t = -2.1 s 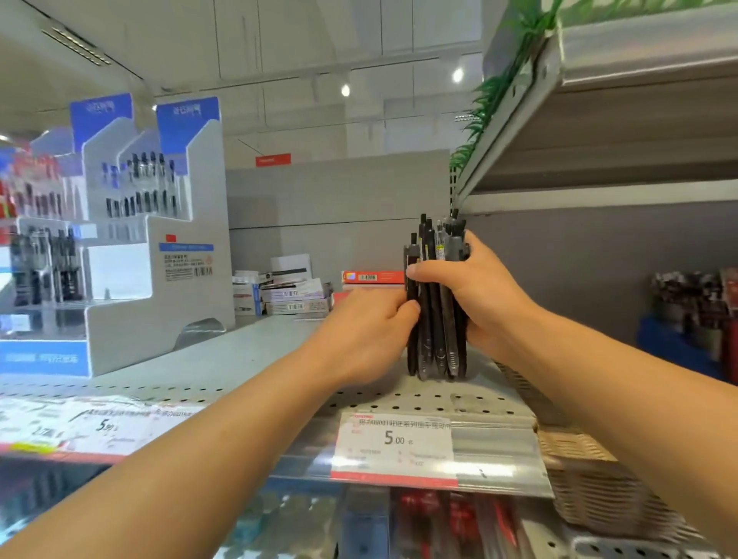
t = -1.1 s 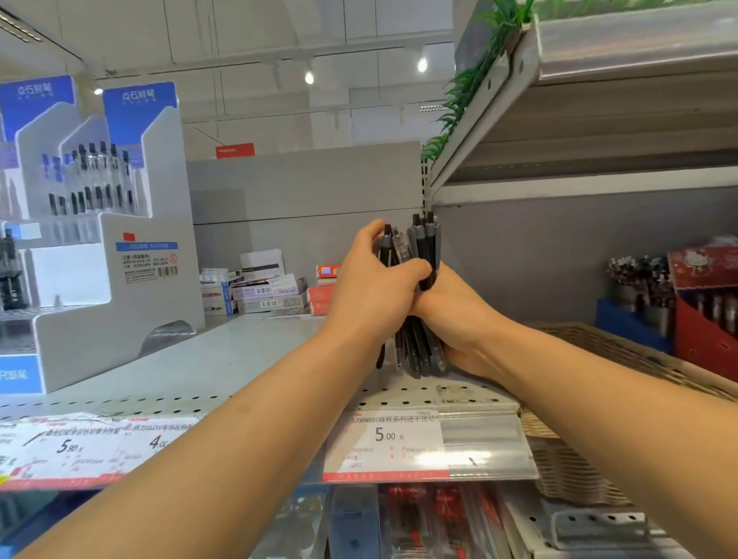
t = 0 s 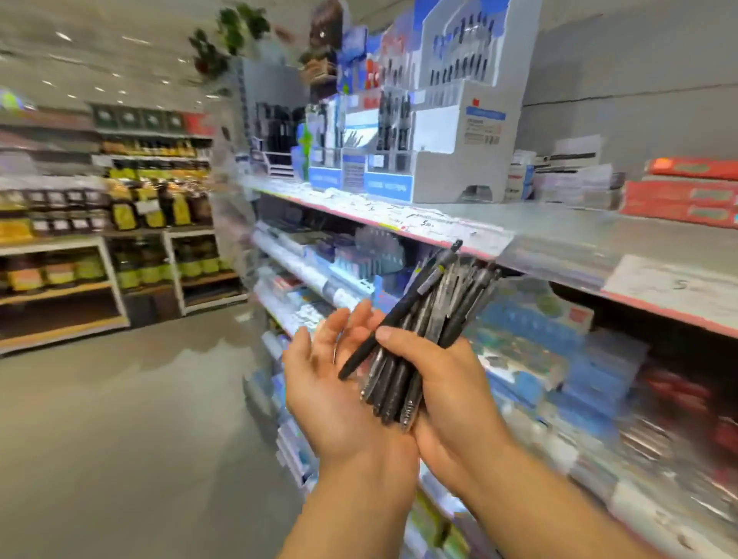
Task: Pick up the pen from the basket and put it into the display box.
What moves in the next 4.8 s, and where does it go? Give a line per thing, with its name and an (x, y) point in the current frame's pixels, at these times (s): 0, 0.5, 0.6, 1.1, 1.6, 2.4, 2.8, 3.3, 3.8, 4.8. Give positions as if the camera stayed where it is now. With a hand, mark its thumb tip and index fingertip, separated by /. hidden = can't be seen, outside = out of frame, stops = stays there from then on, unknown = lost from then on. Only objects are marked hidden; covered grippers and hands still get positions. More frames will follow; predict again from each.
bunch of black and clear pens: (422, 337) (188, 322) (185, 292) (231, 184) (268, 145) (292, 108) (303, 108) (303, 108) (293, 115) (297, 105)
black click pen: hidden hidden hidden hidden (245, 137) (293, 135) (298, 142) (306, 142) hidden hidden
clear gray click pen: hidden hidden hidden hidden hidden hidden hidden hidden (292, 120) (298, 140)
left hand: (307, 318)/(354, 305) (150, 318)/(162, 301) (150, 290)/(162, 273) (213, 172)/(211, 154) (242, 127)/(230, 105) (295, 122)/(290, 106) (299, 126)/(296, 116) (302, 138)/(311, 119) (285, 111)/(284, 95) (298, 127)/(294, 111)
right hand: (371, 337)/(373, 322) (158, 328)/(155, 313) (159, 297)/(157, 285) (215, 190)/(215, 181) (248, 144)/(263, 143) (283, 116)/(291, 105) (294, 113)/(301, 102) (295, 119)/(303, 107) (288, 129)/(288, 119) (290, 114)/(296, 103)

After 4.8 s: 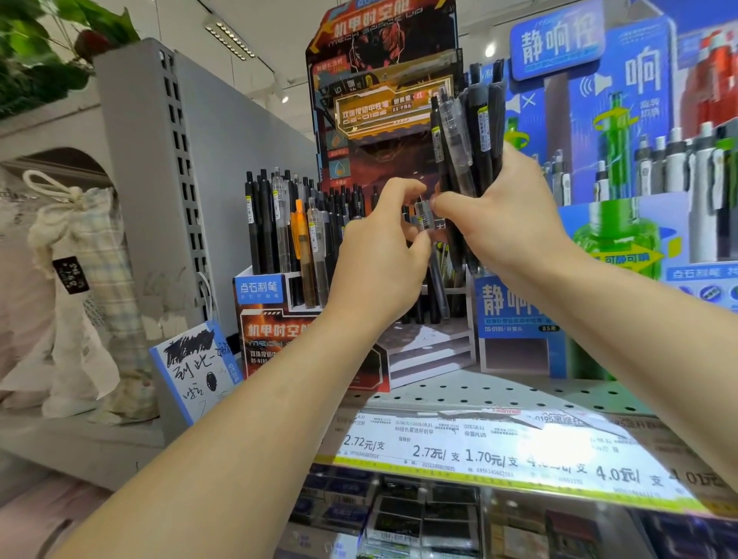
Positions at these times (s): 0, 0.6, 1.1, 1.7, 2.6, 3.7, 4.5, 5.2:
bunch of black and clear pens: (470, 164) (469, 167) (439, 186) (455, 178) (464, 173) (434, 193) (465, 178) (455, 181)
black click pen: hidden hidden hidden (404, 220) (432, 263) hidden hidden hidden
clear gray click pen: hidden hidden hidden hidden hidden (392, 213) (418, 259) (428, 263)
left hand: (424, 227)/(427, 183) (439, 267)/(450, 207) (404, 196)/(363, 133) (391, 202)/(358, 147) (423, 222)/(415, 184) (380, 192)/(350, 144) (409, 227)/(408, 184) (412, 241)/(431, 207)
right hand: (433, 190)/(444, 162) (432, 194)/(442, 170) (408, 213)/(406, 177) (423, 199)/(424, 181) (431, 193)/(433, 172) (411, 226)/(403, 212) (425, 191)/(437, 167) (426, 202)/(426, 178)

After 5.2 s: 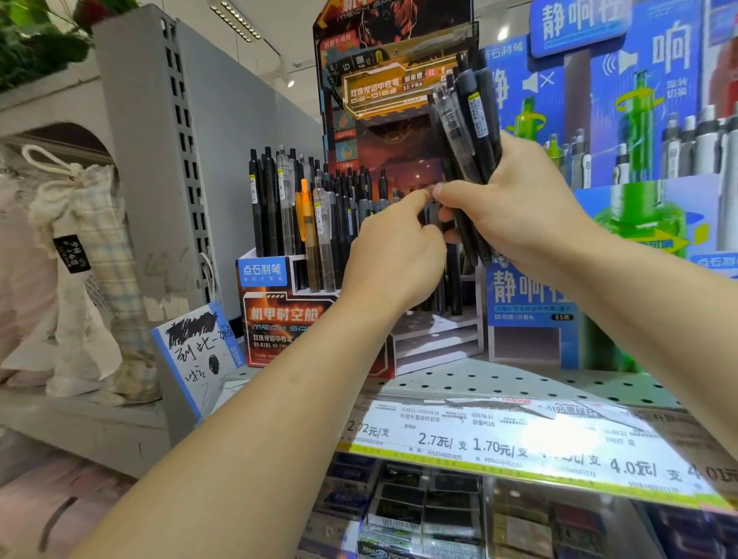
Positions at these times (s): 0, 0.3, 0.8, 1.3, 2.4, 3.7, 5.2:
bunch of black and clear pens: (468, 161) (465, 160) (441, 174) (479, 151) (471, 156) (446, 173) (459, 163)
black click pen: hidden hidden (408, 198) (393, 218) (420, 241) hidden hidden
black click pen: hidden hidden hidden hidden hidden (410, 199) (420, 251)
left hand: (420, 224)/(441, 190) (417, 229)/(435, 178) (400, 179)/(370, 127) (382, 194)/(371, 133) (417, 195)/(424, 155) (395, 173)/(351, 128) (407, 255)/(404, 180)
right hand: (436, 183)/(437, 158) (430, 181)/(436, 159) (418, 208)/(410, 192) (444, 178)/(437, 152) (440, 185)/(432, 155) (414, 203)/(405, 185) (427, 181)/(430, 173)

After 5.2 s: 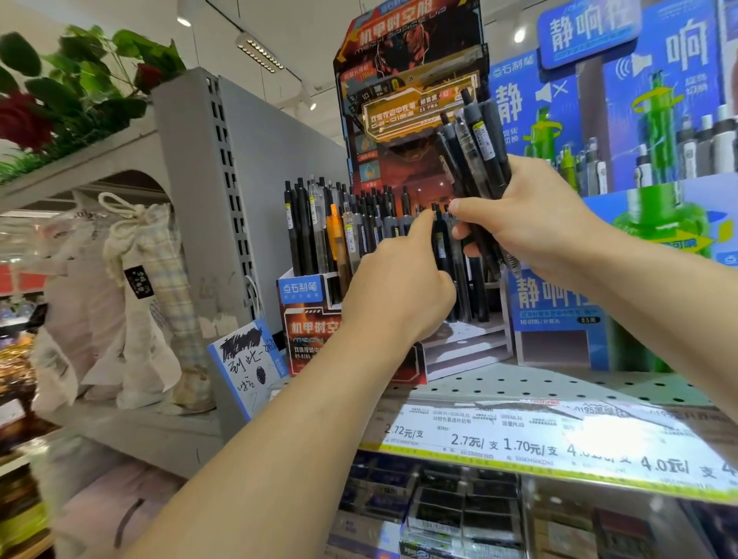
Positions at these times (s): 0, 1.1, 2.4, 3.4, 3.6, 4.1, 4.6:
bunch of black and clear pens: (477, 180) (489, 174) (475, 183) (468, 190) (467, 189) (468, 191) (468, 195)
black click pen: hidden (387, 240) (425, 261) hidden hidden hidden hidden
clear gray click pen: hidden hidden hidden (389, 232) (400, 261) (411, 270) (416, 262)
left hand: (432, 268)/(426, 197) (380, 205)/(351, 168) (441, 270)/(408, 200) (363, 193)/(335, 170) (393, 218)/(380, 193) (403, 221)/(399, 192) (426, 260)/(406, 194)
right hand: (448, 198)/(450, 191) (458, 197)/(447, 175) (445, 201)/(447, 193) (438, 215)/(435, 219) (441, 207)/(453, 224) (439, 207)/(440, 217) (438, 212)/(443, 221)

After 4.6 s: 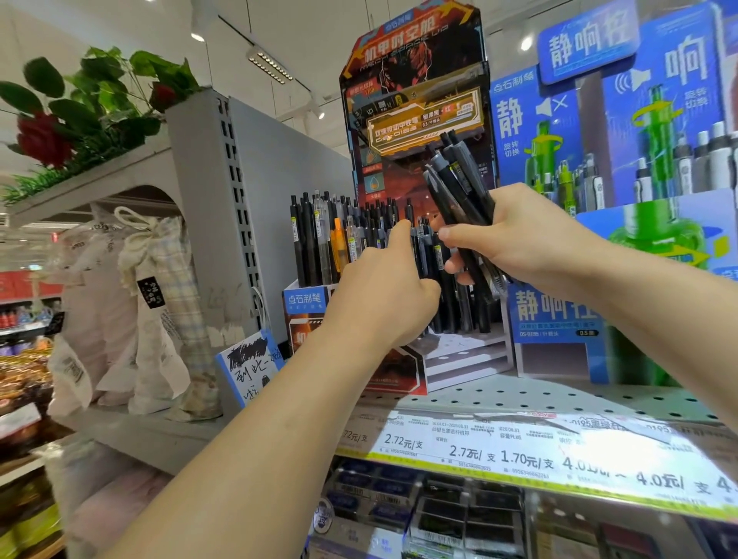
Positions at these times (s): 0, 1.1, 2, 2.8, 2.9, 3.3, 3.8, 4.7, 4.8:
bunch of black and clear pens: (466, 210) (469, 197) (471, 201) (453, 218) (448, 220) (437, 243) (484, 188) (472, 193) (471, 196)
black click pen: hidden (395, 231) (419, 285) (424, 284) (424, 284) hidden hidden hidden hidden
clear gray click pen: hidden hidden hidden hidden hidden (432, 262) (416, 283) (428, 282) (430, 281)
left hand: (427, 272)/(407, 208) (343, 196)/(321, 171) (414, 243)/(405, 205) (402, 242)/(364, 193) (384, 235)/(349, 195) (389, 233)/(387, 227) (383, 243)/(380, 217) (410, 262)/(410, 211) (415, 275)/(416, 207)
right hand: (438, 226)/(442, 235) (444, 214)/(443, 224) (453, 210)/(448, 187) (436, 228)/(430, 228) (432, 237)/(429, 244) (422, 254)/(417, 271) (465, 192)/(449, 200) (453, 202)/(440, 210) (450, 206)/(441, 216)

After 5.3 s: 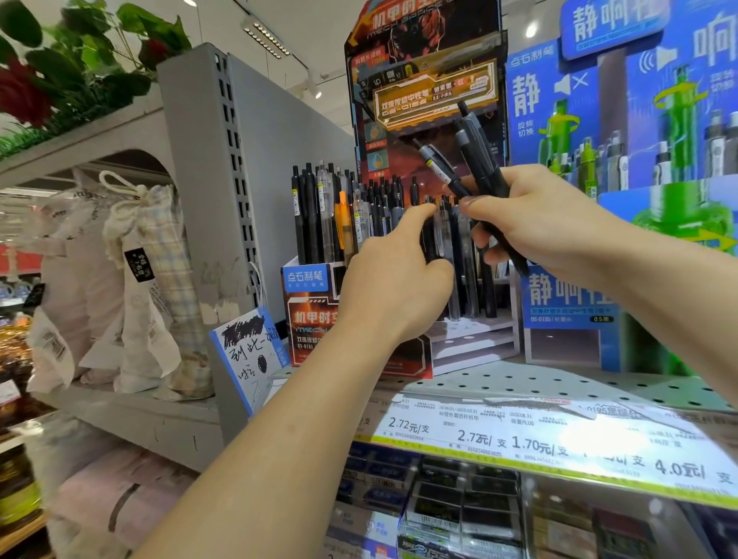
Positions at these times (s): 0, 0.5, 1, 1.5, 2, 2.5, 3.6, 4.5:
bunch of black and clear pens: (482, 187) (478, 195) (507, 163) (496, 173) (481, 182) hidden hidden hidden
black click pen: (467, 198) (431, 231) (437, 265) (457, 259) hidden hidden hidden hidden
black click pen: hidden hidden hidden hidden (469, 196) (434, 235) (487, 258) hidden
black click pen: hidden hidden hidden hidden hidden (499, 148) (501, 164) (425, 216)
left hand: (436, 253)/(432, 190) (389, 208)/(394, 209) (426, 230)/(401, 191) (449, 270)/(450, 180) (436, 210)/(395, 164) (396, 208)/(403, 211) (469, 264)/(489, 176) (393, 173)/(388, 159)
right hand: (454, 194)/(450, 204) (444, 206)/(425, 214) (476, 156)/(460, 139) (472, 178)/(450, 162) (461, 190)/(437, 194) (474, 177)/(447, 188) (499, 152)/(467, 156) (439, 228)/(429, 217)

